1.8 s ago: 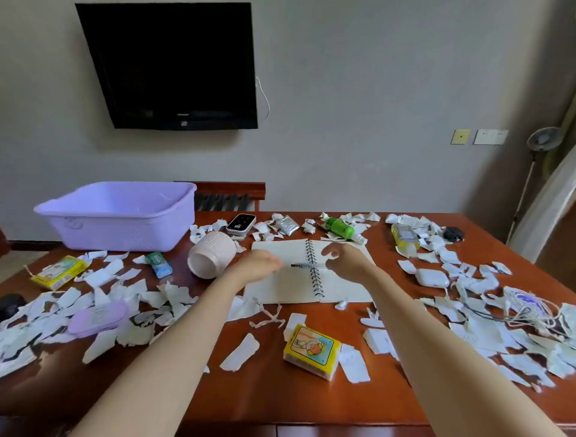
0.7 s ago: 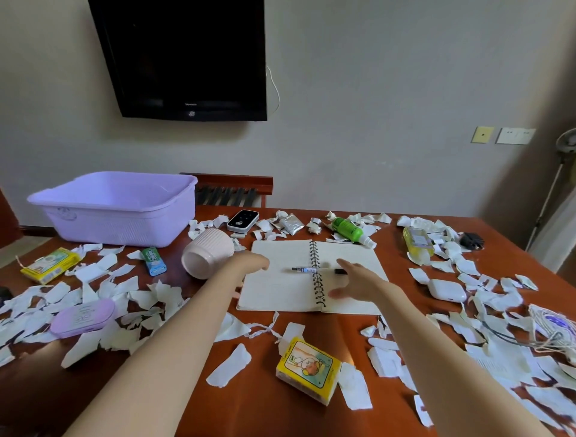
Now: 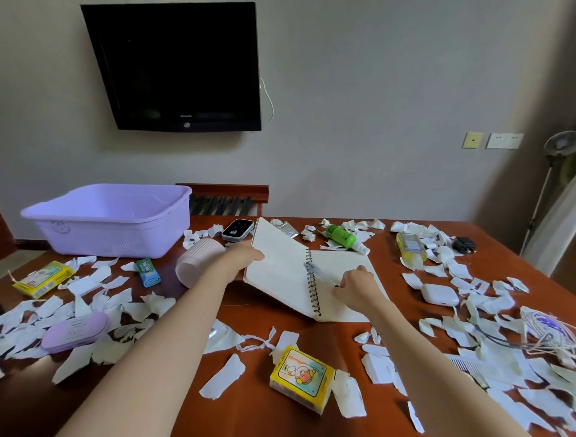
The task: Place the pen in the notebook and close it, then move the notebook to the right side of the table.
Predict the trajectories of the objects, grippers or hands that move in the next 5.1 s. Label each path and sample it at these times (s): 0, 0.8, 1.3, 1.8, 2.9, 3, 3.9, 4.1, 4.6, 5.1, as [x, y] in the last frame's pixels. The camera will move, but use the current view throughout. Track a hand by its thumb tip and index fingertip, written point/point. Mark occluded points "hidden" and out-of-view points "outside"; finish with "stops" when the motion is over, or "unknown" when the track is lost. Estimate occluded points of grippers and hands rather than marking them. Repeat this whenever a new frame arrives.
purple spiral notebook: [311, 275] [312, 281] [327, 276] [330, 284] [346, 253] [360, 251] outside outside outside outside
pen with black cap: [322, 276] [305, 287] hidden hidden hidden hidden hidden hidden hidden hidden
tangled white cable bundle: [546, 332] [546, 332] [546, 332] [546, 332] [546, 332] [546, 332] [546, 332] [534, 333] [501, 336] [495, 331]
left hand: [262, 257]/[257, 252] [290, 235]/[291, 240] [308, 267]/[290, 262] [313, 275]/[292, 274] [339, 249]/[329, 245] [358, 247]/[341, 245] [575, 288]/[551, 289] outside [530, 338]/[526, 335] [535, 300]/[524, 286]
right hand: [333, 285]/[342, 288] [306, 308]/[305, 290] [335, 249]/[334, 252] [345, 286]/[349, 285] [371, 260]/[377, 269] [391, 260]/[394, 268] outside outside outside outside

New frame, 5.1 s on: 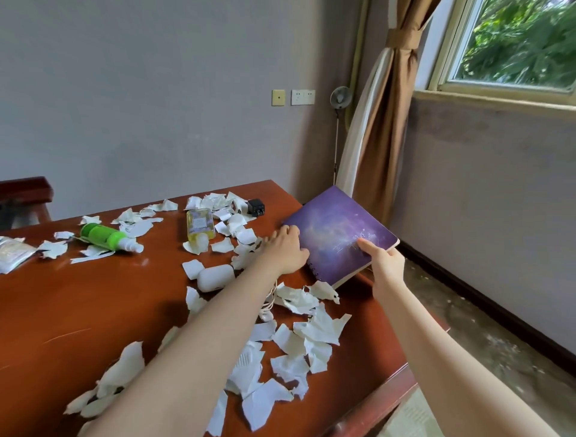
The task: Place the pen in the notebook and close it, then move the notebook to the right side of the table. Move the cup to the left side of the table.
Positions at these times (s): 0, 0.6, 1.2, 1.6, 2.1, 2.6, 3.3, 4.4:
purple spiral notebook: [338, 235] [328, 222] [309, 241] [298, 245] [303, 242] [311, 233] [311, 233] hidden
tangled white cable bundle: [266, 297] [252, 304] [252, 304] [252, 304] [252, 304] [252, 304] [252, 304] hidden
left hand: [302, 248]/[297, 237] [275, 253]/[270, 244] [268, 247]/[254, 239] [287, 253]/[273, 241] [291, 259]/[283, 238] [218, 246]/[217, 228] outside outside
right hand: [356, 241]/[366, 237] [342, 227]/[349, 224] [330, 244]/[356, 241] [321, 247]/[348, 246] [343, 249]/[347, 246] [266, 231]/[263, 222] outside outside

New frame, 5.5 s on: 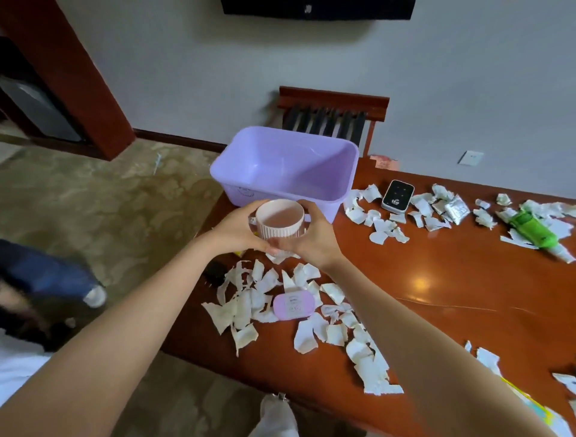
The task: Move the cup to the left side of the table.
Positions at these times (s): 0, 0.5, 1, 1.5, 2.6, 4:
pink ribbed cup: [280, 222] [273, 222] [262, 224] [222, 215] [225, 234] [220, 231]
left hand: [276, 257]/[279, 208] [270, 251]/[268, 202] [244, 245]/[260, 202] [202, 235]/[220, 194] [218, 255]/[220, 215] [215, 251]/[215, 212]
right hand: [268, 241]/[293, 201] [260, 240]/[283, 201] [226, 237]/[269, 206] [188, 226]/[229, 197] [206, 247]/[233, 214] [203, 241]/[227, 213]

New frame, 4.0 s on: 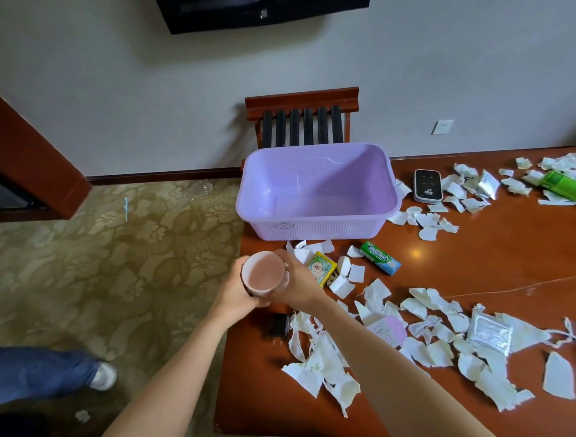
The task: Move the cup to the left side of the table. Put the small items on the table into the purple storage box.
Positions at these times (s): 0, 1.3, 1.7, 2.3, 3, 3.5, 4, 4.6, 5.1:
small yellow card box: [320, 268] [337, 254] [346, 216] [315, 190] [286, 202] [274, 207] [272, 206] stops
black plug charger: [278, 325] [314, 306] [308, 226] [283, 193] [278, 228] [275, 230] [277, 224] [279, 216] [279, 216]
left hand: [272, 301]/[254, 255] [331, 317]/[326, 292] [323, 228]/[319, 218] [288, 195]/[281, 187] [283, 225]/[273, 222] [280, 226]/[267, 220] [298, 194]/[300, 195] [349, 238]/[354, 234] [400, 341]/[388, 309]
right hand: [258, 295]/[270, 254] [335, 270]/[329, 237] [341, 231]/[339, 201] [307, 200]/[323, 174] [291, 210]/[293, 190] [290, 205]/[281, 194] [318, 193]/[306, 189] [388, 204]/[382, 206] [379, 258]/[381, 244]

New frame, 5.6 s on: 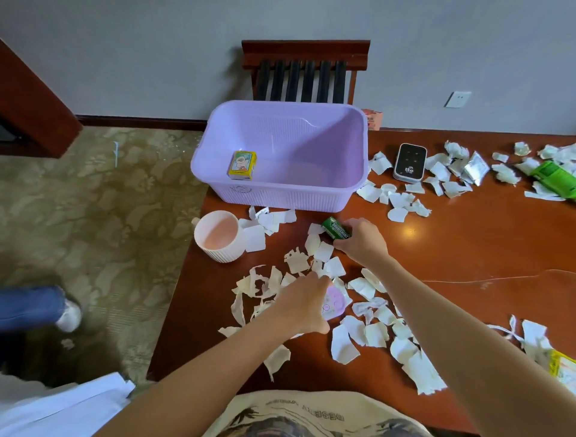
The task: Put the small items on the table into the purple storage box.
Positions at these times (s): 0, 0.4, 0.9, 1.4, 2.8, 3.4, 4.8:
flat lilac case: [329, 302] [313, 256] [298, 201] [277, 153] [260, 188] stops
green and blue mint tin: [338, 231] [348, 224] [331, 197] [313, 145] [281, 171] [275, 146] [253, 151]
left hand: [327, 322]/[331, 279] [319, 278]/[315, 239] [310, 210]/[292, 175] [289, 156]/[275, 128] [271, 196]/[256, 175] [254, 176]/[252, 168] [253, 172]/[259, 170]
right hand: [332, 237]/[339, 219] [332, 234]/[341, 218] [305, 183]/[306, 199] [291, 133]/[294, 143] [268, 170]/[282, 173] [276, 159]/[282, 150] [274, 154]/[268, 148]

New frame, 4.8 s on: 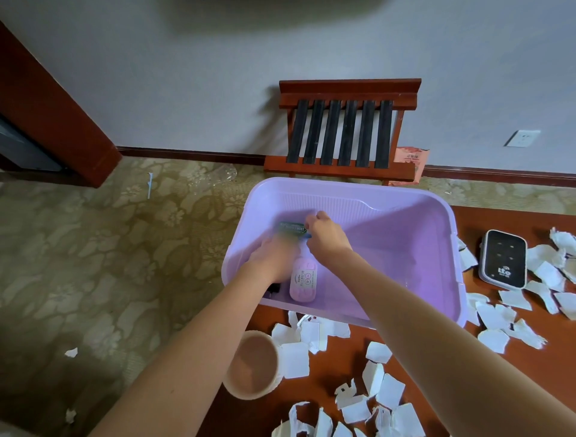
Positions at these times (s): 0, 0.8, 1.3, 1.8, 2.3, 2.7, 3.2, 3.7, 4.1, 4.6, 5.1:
black and white pocket device: [504, 259] [504, 259] [504, 259] [504, 259] [504, 259] [504, 259] [510, 260] [495, 196] [370, 196] [338, 255] [328, 283]
left hand: [294, 259]/[300, 252] [276, 263]/[274, 225] [288, 247]/[293, 227] [403, 211]/[416, 198] [507, 239]/[499, 221] [492, 247]/[477, 245] [511, 259]/[491, 250] [488, 172]/[466, 153] [351, 181]/[349, 169] [315, 246]/[322, 249] [321, 263]/[330, 271]
right hand: [320, 237]/[312, 225] [301, 282]/[303, 262] [326, 265]/[325, 244] [451, 217]/[431, 219] [542, 250]/[521, 242] [522, 266]/[518, 264] [524, 271]/[531, 261] [520, 209]/[519, 192] [388, 207]/[390, 198] [354, 263]/[356, 258] [343, 282]/[349, 299]

